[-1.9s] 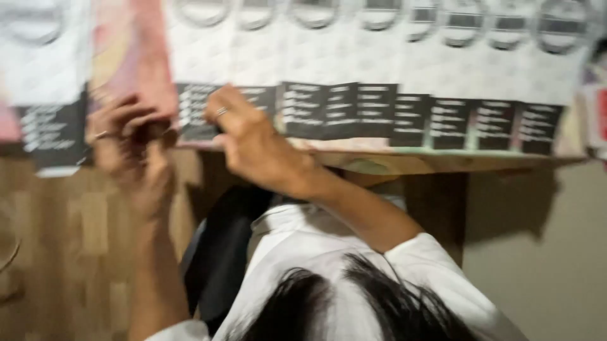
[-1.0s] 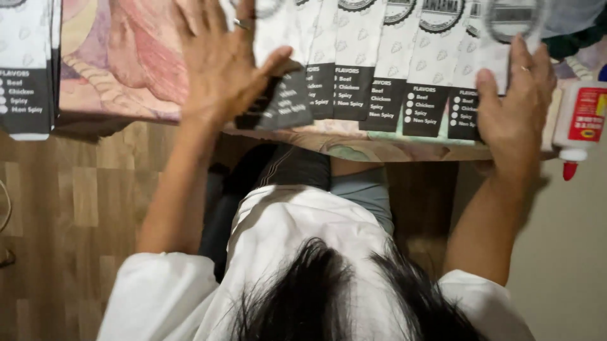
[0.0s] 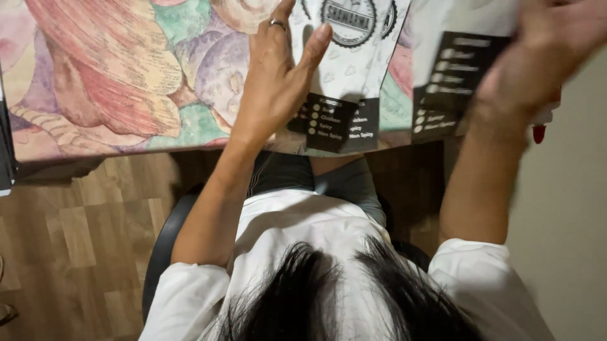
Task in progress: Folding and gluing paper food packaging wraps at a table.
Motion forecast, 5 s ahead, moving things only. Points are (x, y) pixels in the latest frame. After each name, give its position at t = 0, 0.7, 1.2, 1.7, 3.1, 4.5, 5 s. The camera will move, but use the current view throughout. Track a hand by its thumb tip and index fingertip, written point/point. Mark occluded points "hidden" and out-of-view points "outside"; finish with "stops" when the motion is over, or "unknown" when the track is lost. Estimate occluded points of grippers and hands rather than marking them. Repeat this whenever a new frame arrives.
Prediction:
stack of shawarma paper wraps: (365, 62) (344, 41) (337, 44) (276, 43) outside (294, 14) (294, 14)
left hand: (322, 31)/outside (316, 29)/(306, 11) (328, 45)/(310, 13) (306, 44)/(274, 7) outside outside outside
right hand: outside (368, 46)/outside (340, 55)/outside (371, 33)/(373, 5) outside outside outside

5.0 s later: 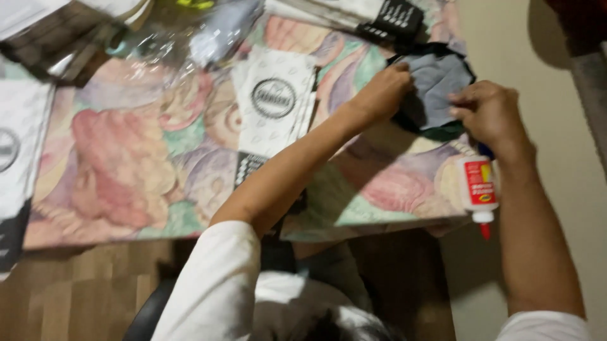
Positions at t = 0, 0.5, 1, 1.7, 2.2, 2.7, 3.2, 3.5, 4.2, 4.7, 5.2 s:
stack of shawarma paper wraps: (270, 128) (276, 132) (281, 130) (288, 130) (236, 143) (257, 145) (249, 149) (248, 159) (248, 152) (243, 160) (244, 159)
round gray and green cloth: (432, 90) (403, 127) stops
left hand: (403, 91)/(403, 97) (260, 148)/(248, 147) (271, 164)/(252, 149) (247, 158)/(247, 140) (234, 159)/(228, 154) (235, 169)/(217, 161) (252, 176)/(221, 147) (233, 185)/(205, 162) (205, 176)/(152, 133) (201, 183)/(157, 144) (205, 188)/(159, 146)
right hand: (452, 110)/(452, 95) (284, 163)/(304, 140) (281, 150)/(305, 119) (285, 157)/(282, 115) (318, 168)/(308, 151) (353, 172)/(364, 167) (312, 211)/(354, 154) (304, 183)/(322, 170) (321, 177)/(341, 144) (347, 177)/(355, 168) (351, 169)/(352, 163)

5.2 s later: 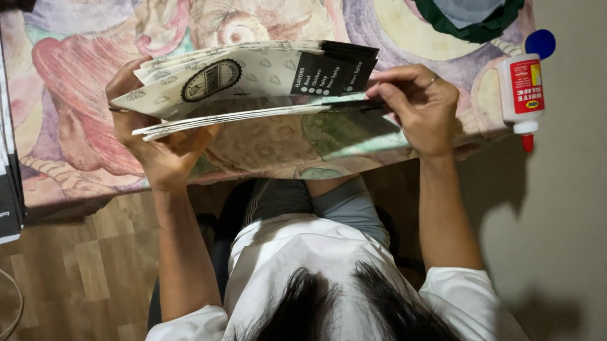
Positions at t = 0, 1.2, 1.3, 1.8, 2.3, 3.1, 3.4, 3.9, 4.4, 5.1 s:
stack of shawarma paper wraps: (249, 87) (257, 92) (254, 98) (254, 97) (253, 101) (254, 114) (256, 113) (255, 112) (253, 111) (258, 123)
left hand: (211, 118)/(144, 66) (206, 110)/(166, 79) (203, 110)/(162, 79) (205, 112)/(165, 82) (203, 114)/(165, 83) (210, 120)/(166, 86) (211, 120)/(166, 89) (209, 121)/(167, 92) (208, 120)/(169, 93) (212, 130)/(175, 98)
right hand: (376, 83)/(378, 76) (354, 111)/(373, 48) (369, 115)/(377, 50) (376, 84)/(378, 78) (373, 100)/(381, 95) (367, 114)/(370, 78) (383, 93)/(379, 85) (385, 90)/(388, 82) (382, 104)/(375, 77) (360, 128)/(369, 75)

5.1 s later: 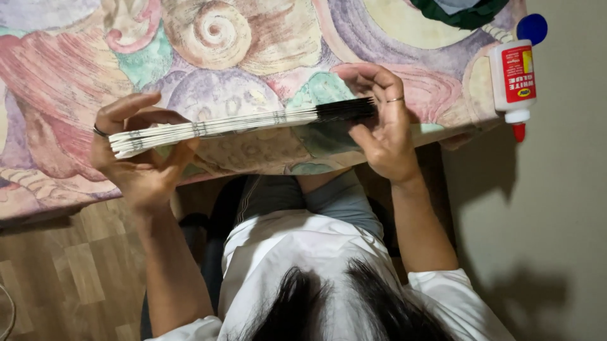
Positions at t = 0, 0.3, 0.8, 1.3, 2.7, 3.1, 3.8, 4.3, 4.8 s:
stack of shawarma paper wraps: (242, 124) (243, 129) (281, 146) (242, 170) (259, 87) (255, 101) hidden hidden hidden
shawarma paper wrap: outside outside outside outside outside outside outside (60, 135) (256, 76)
left hand: (193, 133)/(150, 101) (199, 133)/(161, 110) (348, 173)/(317, 106) (376, 142)/(336, 167) (156, 112)/(112, 78) (164, 117)/(133, 75) outside (98, 159)/(59, 157) (264, 81)/(255, 87)
right hand: (349, 125)/(357, 70) (360, 124)/(355, 104) (386, 142)/(438, 96) (369, 151)/(392, 135) (380, 97)/(394, 62) (352, 81)/(353, 74) unknown

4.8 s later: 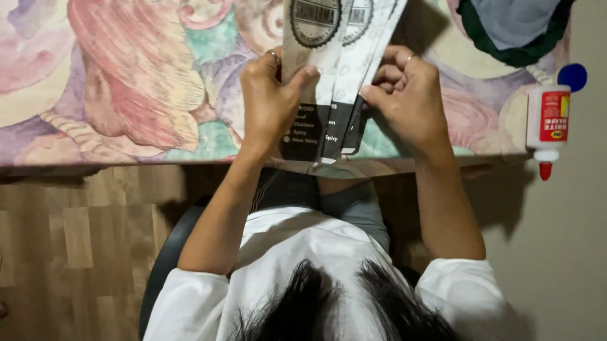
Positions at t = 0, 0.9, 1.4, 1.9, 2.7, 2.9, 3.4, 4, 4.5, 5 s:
shawarma paper wrap: (311, 62) (261, 67) (193, 66) (217, 79) stops
shawarma paper wrap: hidden (401, 82) (412, 80) (419, 83) (433, 87) (434, 88) (432, 88) (453, 89) (449, 92) (449, 92)
shawarma paper wrap: hidden (358, 74) (358, 74) (360, 69) (360, 78) (360, 78) (360, 78) (386, 87) stops
shawarma paper wrap: hidden (304, 75) (284, 80) stops
left hand: (316, 68)/(305, 73) (263, 58)/(252, 42) (194, 62)/(169, 50) (359, 124)/(371, 93) (415, 157)/(410, 151) (416, 151)/(411, 149) (408, 147)/(413, 145) (384, 144)/(394, 133) (383, 156)/(381, 153) (373, 150)/(380, 149)
right hand: (357, 88)/(364, 61) (403, 68)/(416, 56) (434, 75)/(439, 76) (408, 145)/(417, 124) (420, 152)/(425, 149) (423, 149)/(427, 148) (433, 144)/(426, 139) (408, 148)/(413, 141) (387, 156)/(391, 154) (390, 149)/(396, 147)

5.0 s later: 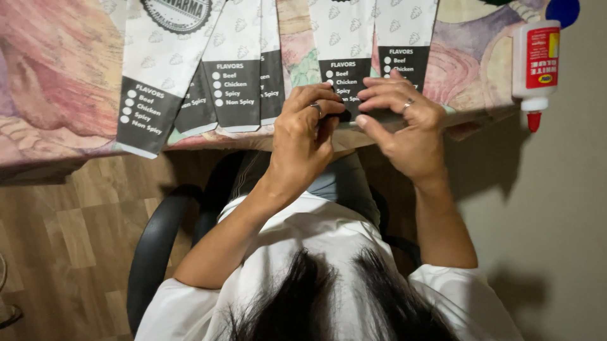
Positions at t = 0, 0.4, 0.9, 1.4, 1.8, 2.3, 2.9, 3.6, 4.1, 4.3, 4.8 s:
shawarma paper wrap: (344, 47) (332, 42) (365, 40) stops
shawarma paper wrap: (270, 45) (270, 45) (311, 44) (308, 51) (307, 48) (306, 52) (306, 49) (302, 51) stops
shawarma paper wrap: (235, 51) (235, 51) (276, 53) (239, 51) (231, 56) (231, 56) (229, 55) (248, 57) (251, 60) stops
left hand: (337, 116)/(343, 114) (306, 108)/(313, 89) (308, 125)/(331, 92) (252, 94)/(250, 60) (309, 126)/(304, 115) (306, 118)/(299, 118) (271, 112)/(278, 99) (259, 122)/(257, 105) (261, 129)/(261, 128) (260, 120)/(259, 123) (256, 119)/(255, 113)
right hand: (355, 113)/(360, 110) (347, 113)/(336, 99) (379, 102)/(370, 83) (314, 115)/(309, 96) (316, 129)/(322, 109) (323, 113)/(327, 117) (340, 108)/(320, 108) (304, 111)/(303, 94) (271, 130)/(275, 127) (274, 120)/(281, 122) (269, 116)/(277, 110)

